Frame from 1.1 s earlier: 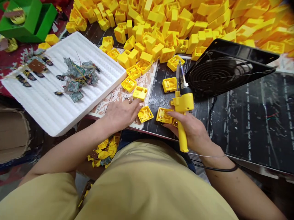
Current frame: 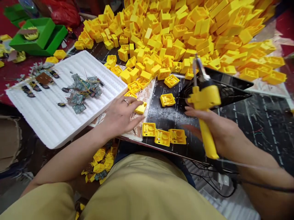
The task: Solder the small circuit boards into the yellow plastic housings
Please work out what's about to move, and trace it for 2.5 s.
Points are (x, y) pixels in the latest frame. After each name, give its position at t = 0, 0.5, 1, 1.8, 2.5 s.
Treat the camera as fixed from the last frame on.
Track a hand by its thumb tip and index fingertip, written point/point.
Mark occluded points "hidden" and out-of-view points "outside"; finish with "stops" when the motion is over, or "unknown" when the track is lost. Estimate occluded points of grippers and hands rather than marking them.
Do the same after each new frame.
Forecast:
yellow soldering gun: (204, 104) (176, 102) (178, 102) (174, 105) (196, 111)
yellow plastic housing: (168, 100) (169, 108) (172, 113) (165, 115) (182, 122)
yellow plastic housing: (141, 108) (154, 109) (157, 106) (145, 107) (166, 119)
left hand: (146, 120)/(144, 105) (155, 107)/(156, 102) (159, 115)/(155, 104) (142, 105)/(149, 101) (165, 149)/(167, 114)
right hand: (182, 126)/(179, 114) (178, 112)/(167, 109) (172, 118)/(171, 110) (166, 121)/(163, 112) (175, 142)/(177, 119)

